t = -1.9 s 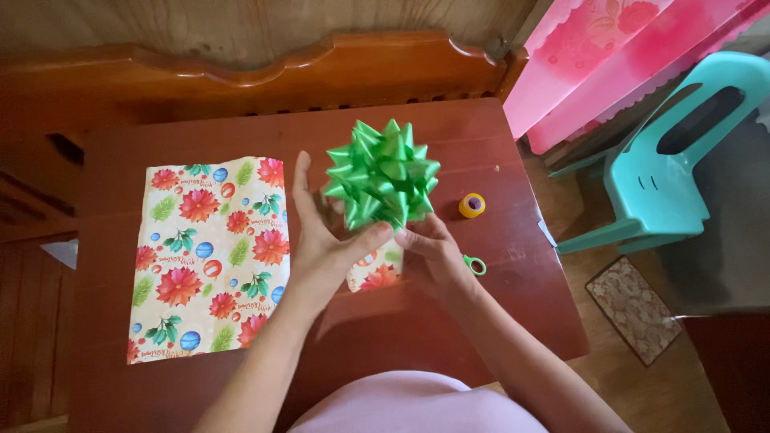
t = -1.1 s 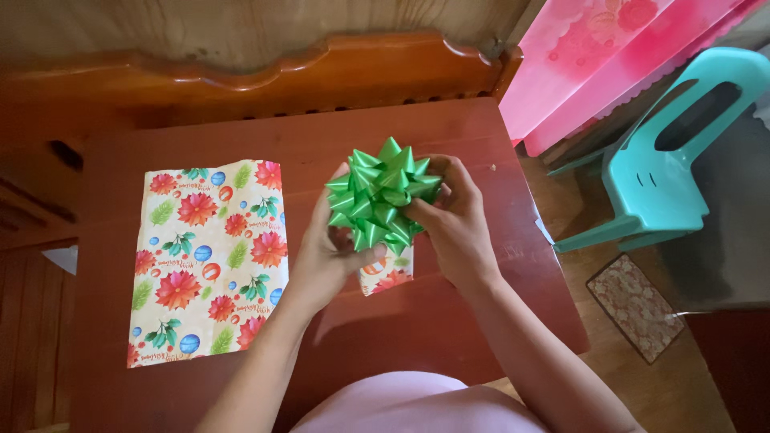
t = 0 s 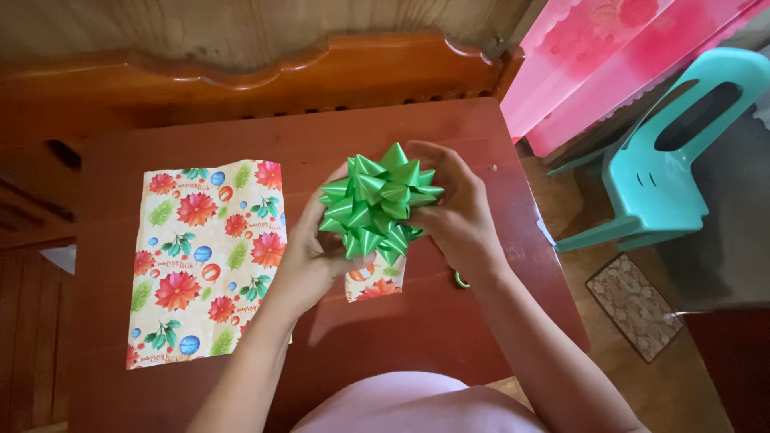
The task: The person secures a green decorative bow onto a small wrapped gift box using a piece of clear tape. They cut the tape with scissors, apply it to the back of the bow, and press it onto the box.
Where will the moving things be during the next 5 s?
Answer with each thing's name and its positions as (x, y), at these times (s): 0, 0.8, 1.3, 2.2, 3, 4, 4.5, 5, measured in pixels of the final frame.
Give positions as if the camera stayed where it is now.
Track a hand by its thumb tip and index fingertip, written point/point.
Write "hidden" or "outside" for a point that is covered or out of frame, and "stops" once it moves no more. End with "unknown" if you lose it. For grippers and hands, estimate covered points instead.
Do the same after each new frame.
green ribbon bow: (380, 203) (384, 195) (378, 190) (336, 168) (372, 166) (359, 184) (383, 164) (388, 118)
small floral wrapped gift box: (377, 253) (379, 249) (378, 255) (365, 231) (381, 233) (403, 203) (399, 228) (383, 185)
left hand: (377, 260)/(349, 168) (379, 248)/(336, 162) (381, 252)/(332, 173) (349, 221)/(333, 183) (394, 212)/(367, 180) (366, 244)/(363, 202) (418, 239)/(387, 190) (380, 224)/(338, 166)
right hand: (397, 211)/(409, 148) (403, 208)/(415, 135) (378, 251)/(385, 209) (390, 225)/(397, 181) (386, 247)/(386, 196) (369, 261)/(425, 183) (397, 261)/(399, 179) (401, 205)/(400, 147)

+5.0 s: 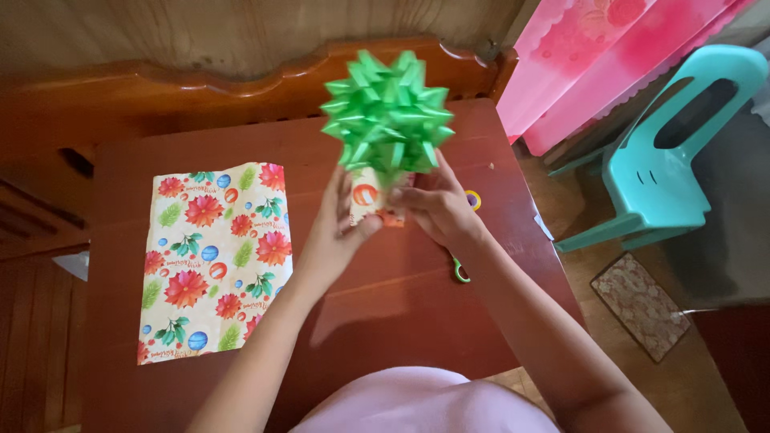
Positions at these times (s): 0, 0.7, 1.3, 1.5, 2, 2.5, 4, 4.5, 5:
green ribbon bow: (386, 115) (378, 204) (383, 265) (384, 220) (373, 142) (416, 137) (364, 123) (335, 133) (330, 127)
small floral wrapped gift box: (381, 180) (376, 192) (384, 225) (382, 188) (373, 201) (389, 197) (381, 179) (372, 180) (363, 182)
left hand: (379, 218)/(338, 163) (361, 246)/(344, 207) (368, 249)/(351, 205) (366, 241)/(351, 203) (366, 237)/(353, 205) (352, 233)/(358, 234) (372, 228)/(348, 187) (371, 225)/(346, 192) (333, 218)/(355, 190)
right hand: (399, 199)/(397, 143) (386, 235)/(386, 207) (392, 223)/(384, 196) (393, 227)/(394, 191) (393, 222)/(394, 189) (403, 220)/(380, 210) (379, 228)/(399, 179) (393, 217)/(389, 177) (388, 230)/(376, 206)

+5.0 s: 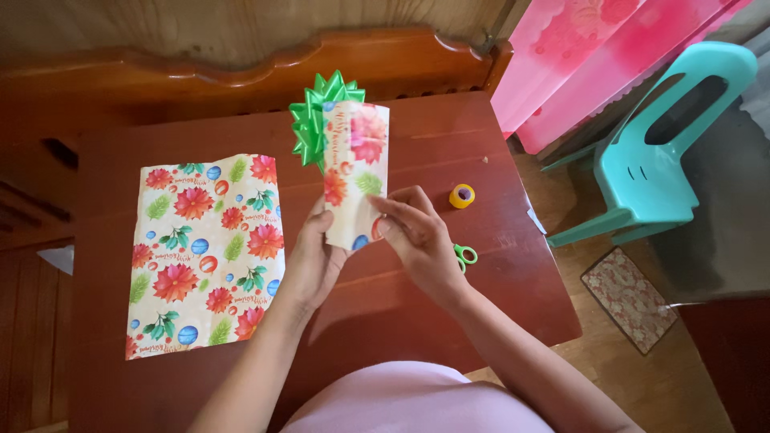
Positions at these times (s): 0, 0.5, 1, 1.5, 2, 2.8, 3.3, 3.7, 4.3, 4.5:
green ribbon bow: (322, 118) (342, 102) (328, 151) (341, 215) (346, 218) (367, 123) (356, 232) (358, 153) (335, 105) (334, 114)
small floral wrapped gift box: (356, 174) (345, 173) (356, 167) (348, 187) (355, 187) (347, 172) (364, 205) (362, 173) (358, 182) (359, 191)
left hand: (326, 211)/(348, 182) (320, 203)/(360, 187) (326, 194)/(364, 187) (328, 191)/(360, 178) (333, 192)/(370, 178) (329, 210)/(370, 194) (333, 205)/(368, 202) (333, 202)/(370, 196) (322, 216)/(358, 193) (320, 227)/(359, 205)
right hand: (381, 223)/(369, 199) (396, 217)/(383, 205) (401, 216)/(391, 203) (407, 219)/(400, 209) (408, 216)/(401, 204) (409, 213)/(402, 204) (390, 222)/(393, 182) (400, 223)/(392, 212) (387, 235)/(393, 191) (379, 245)/(399, 193)

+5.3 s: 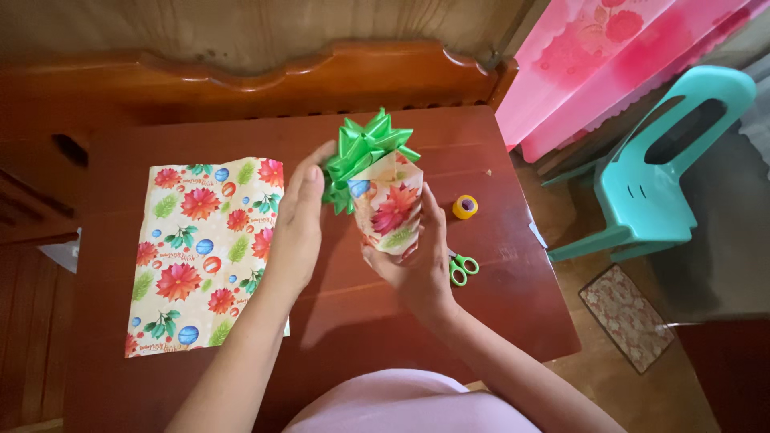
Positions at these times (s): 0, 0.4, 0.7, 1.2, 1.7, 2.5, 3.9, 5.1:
green ribbon bow: (366, 153) (359, 144) (363, 136) (365, 118) (362, 111) (364, 145) (332, 114) (360, 159)
small floral wrapped gift box: (389, 207) (389, 190) (394, 188) (381, 169) (372, 164) (365, 138) (346, 163) (360, 145)
left hand: (313, 171)/(334, 148) (313, 164)/(300, 133) (292, 162)/(290, 143) (364, 178)/(336, 133) (360, 180)/(306, 126) (364, 166)/(347, 127) (337, 176)/(332, 151) (342, 184)/(339, 141)
right hand: (368, 248)/(426, 185) (372, 235)/(417, 164) (393, 222)/(411, 158) (408, 169)/(395, 140) (378, 178)/(375, 139) (380, 155)/(380, 146) (367, 163)/(362, 154) (381, 171)/(377, 148)

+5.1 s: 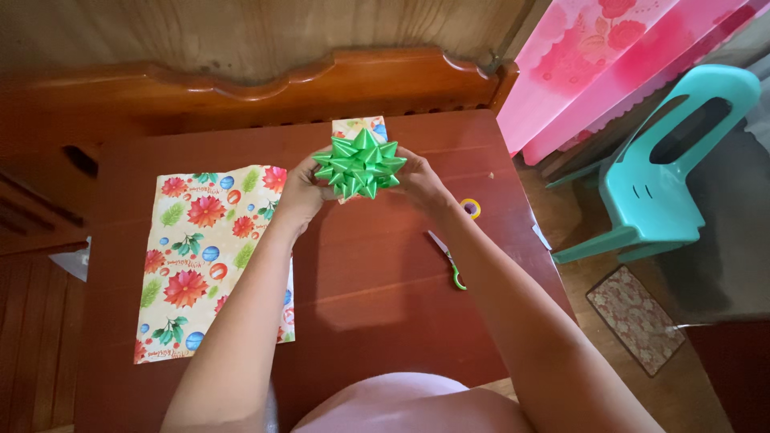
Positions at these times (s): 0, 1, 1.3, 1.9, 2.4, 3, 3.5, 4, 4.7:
green ribbon bow: (359, 165) (369, 215) (361, 140) (353, 100) (359, 87) (393, 105) hidden hidden hidden
small floral wrapped gift box: (359, 152) (362, 155) (361, 142) (360, 148) (354, 139) (342, 163) (347, 213) (358, 196) (359, 200)
left hand: (341, 191)/(337, 148) (331, 171)/(338, 140) (351, 185)/(344, 138) (351, 162)/(339, 128) (353, 154)/(338, 120) (335, 149)/(343, 162) (353, 212)/(344, 196) (356, 198)/(346, 179) (353, 193)/(347, 181)
right hand: (380, 176)/(375, 154) (380, 161)/(380, 127) (387, 166)/(379, 138) (381, 145)/(382, 130) (369, 150)/(368, 128) (336, 195)/(349, 146) (426, 165)/(423, 146) (382, 159)/(375, 151) (367, 165)/(365, 150)

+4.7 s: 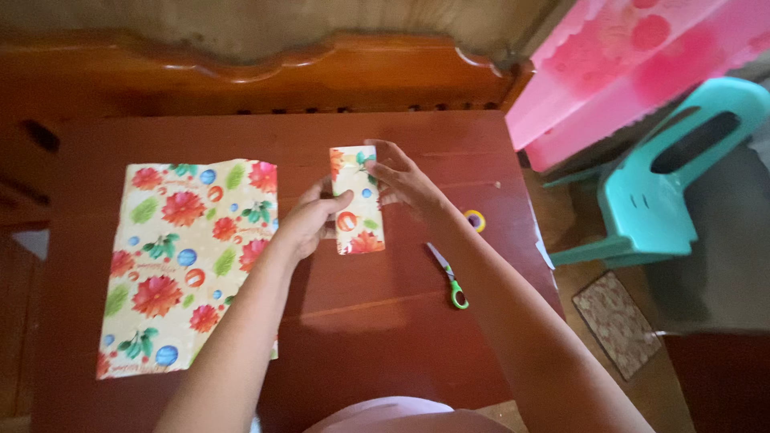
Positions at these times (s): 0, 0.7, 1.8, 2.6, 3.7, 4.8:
small floral wrapped gift box: (357, 200) (332, 208) (314, 215) (304, 217) (217, 270) (208, 277)
left hand: (351, 193)/(345, 178) (326, 200)/(316, 187) (296, 197)/(270, 180) (285, 203)/(261, 183) (189, 263)/(166, 233) (182, 266)/(151, 228)
right hand: (369, 164)/(366, 146) (338, 169)/(332, 157) (310, 164)/(301, 168) (296, 166)/(287, 170) (197, 212)/(187, 214) (205, 235)/(187, 221)

